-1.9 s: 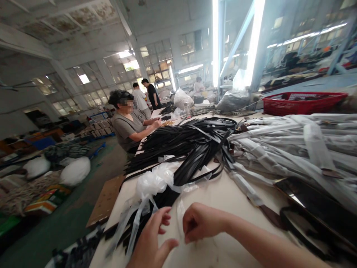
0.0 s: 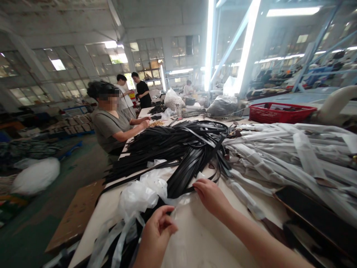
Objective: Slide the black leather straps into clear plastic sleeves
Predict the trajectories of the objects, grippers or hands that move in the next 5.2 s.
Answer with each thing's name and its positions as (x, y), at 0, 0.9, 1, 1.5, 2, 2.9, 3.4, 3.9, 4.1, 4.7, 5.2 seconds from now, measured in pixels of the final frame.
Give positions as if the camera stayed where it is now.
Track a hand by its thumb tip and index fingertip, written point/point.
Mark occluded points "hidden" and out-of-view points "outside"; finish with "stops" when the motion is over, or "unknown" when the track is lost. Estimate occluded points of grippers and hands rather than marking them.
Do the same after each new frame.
clear plastic sleeve: (177, 223) (174, 241) (177, 243) outside outside outside outside outside outside outside outside
black leather strap: (215, 177) (223, 184) (224, 169) (212, 204) (209, 209) (213, 205) (220, 205) (216, 201) (214, 204) (214, 208) (217, 204)
left hand: (175, 225)/(174, 210) (170, 226)/(170, 209) (170, 224)/(169, 208) (176, 220)/(174, 214) (178, 231)/(172, 215) (179, 228)/(171, 213) (176, 224)/(173, 210) (184, 229)/(180, 213) (181, 232)/(178, 219) (187, 242)/(179, 228) (185, 237)/(184, 225)
right hand: (196, 187)/(192, 188) (216, 182)/(211, 186) (224, 177)/(219, 175) (179, 236)/(187, 242) (176, 248)/(189, 246) (180, 243)/(190, 234) (186, 220)/(191, 226) (183, 229)/(199, 233) (181, 237)/(197, 238) (183, 245)/(193, 245) (184, 241)/(197, 236)

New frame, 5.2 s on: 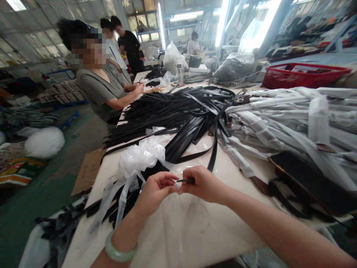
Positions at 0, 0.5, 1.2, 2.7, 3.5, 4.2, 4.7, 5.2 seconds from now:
clear plastic sleeve: (172, 217) (171, 214) (175, 215) (173, 209) (168, 209) (169, 218) (160, 243) outside
black leather strap: (211, 165) (224, 162) (228, 164) (225, 168) (218, 167) (217, 164) (203, 179) (210, 177)
left hand: (179, 189)/(179, 180) (174, 185)/(171, 177) (177, 186)/(171, 175) (177, 188)/(175, 175) (178, 189)/(180, 185) (175, 189)/(178, 201) (151, 231)/(165, 225) (167, 235)/(176, 204)
right hand: (178, 192)/(190, 188) (187, 172)/(196, 180) (186, 182)/(197, 187) (187, 190)/(196, 192) (179, 190)/(185, 190) (188, 186)/(193, 184) (172, 226)/(176, 216) (179, 211)/(178, 208)

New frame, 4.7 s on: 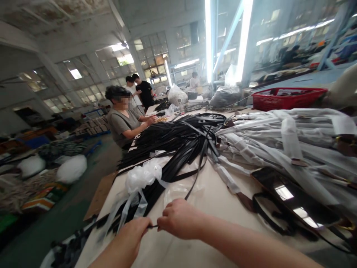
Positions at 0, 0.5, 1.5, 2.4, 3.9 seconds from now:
clear plastic sleeve: (148, 246) (140, 267) (148, 240) (133, 248) (150, 249)
black leather strap: (189, 194) (194, 191) (189, 186) (163, 216) (184, 204)
left hand: (142, 233)/(154, 231) (153, 237)/(164, 214) (160, 225)/(164, 202) (140, 244)/(147, 217) (156, 237)/(164, 208)
right hand: (158, 231)/(164, 226) (166, 219)/(166, 218) (163, 215)/(156, 206) (164, 215)/(166, 213) (161, 229)/(167, 234)

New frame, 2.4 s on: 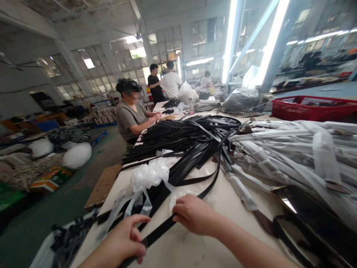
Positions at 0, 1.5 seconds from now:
clear plastic sleeve: (137, 253) (155, 258)
black leather strap: (170, 223) (195, 214)
left hand: (145, 250)/(152, 220) (163, 246)/(172, 214)
right hand: (172, 221)/(174, 219) (169, 238)/(174, 243)

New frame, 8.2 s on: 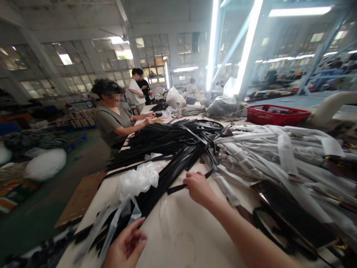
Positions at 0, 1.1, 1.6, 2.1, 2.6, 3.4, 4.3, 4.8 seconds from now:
clear plastic sleeve: (165, 217) (157, 255) (159, 257) (162, 258) (161, 258) outside (157, 266) outside
black leather strap: (192, 182) (190, 206) (193, 206) (196, 204) (196, 204) (200, 202) (196, 206) (198, 206)
right hand: (191, 188)/(188, 190) (158, 267)/(163, 255) (162, 263)/(165, 262) (167, 250)/(173, 253) (163, 259)/(167, 258) (167, 236)/(178, 242) (169, 255)/(167, 254) (164, 253)/(161, 245)

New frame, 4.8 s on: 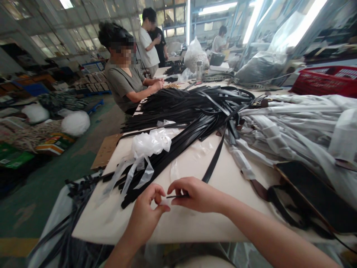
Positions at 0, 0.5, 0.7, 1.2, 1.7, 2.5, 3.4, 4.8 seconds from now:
clear plastic sleeve: (161, 212) (159, 222) (159, 223) (158, 223) (157, 228) (156, 230) (157, 218) (101, 223)
black leather strap: (209, 173) (212, 173) (214, 174) (221, 175) (226, 176) (224, 178) (204, 175) (167, 202)
left hand: (166, 206)/(163, 197) (167, 203)/(163, 192) (168, 201)/(165, 192) (165, 202)/(165, 190) (165, 202)/(168, 189) (162, 205)/(171, 188) (165, 199)/(174, 181) (158, 196)/(166, 178)
right hand: (173, 203)/(170, 196) (174, 200)/(179, 198) (174, 203)/(182, 201) (175, 203)/(183, 199) (177, 197)/(185, 195) (177, 202)/(185, 198) (181, 200)/(181, 199) (174, 199)/(180, 199)

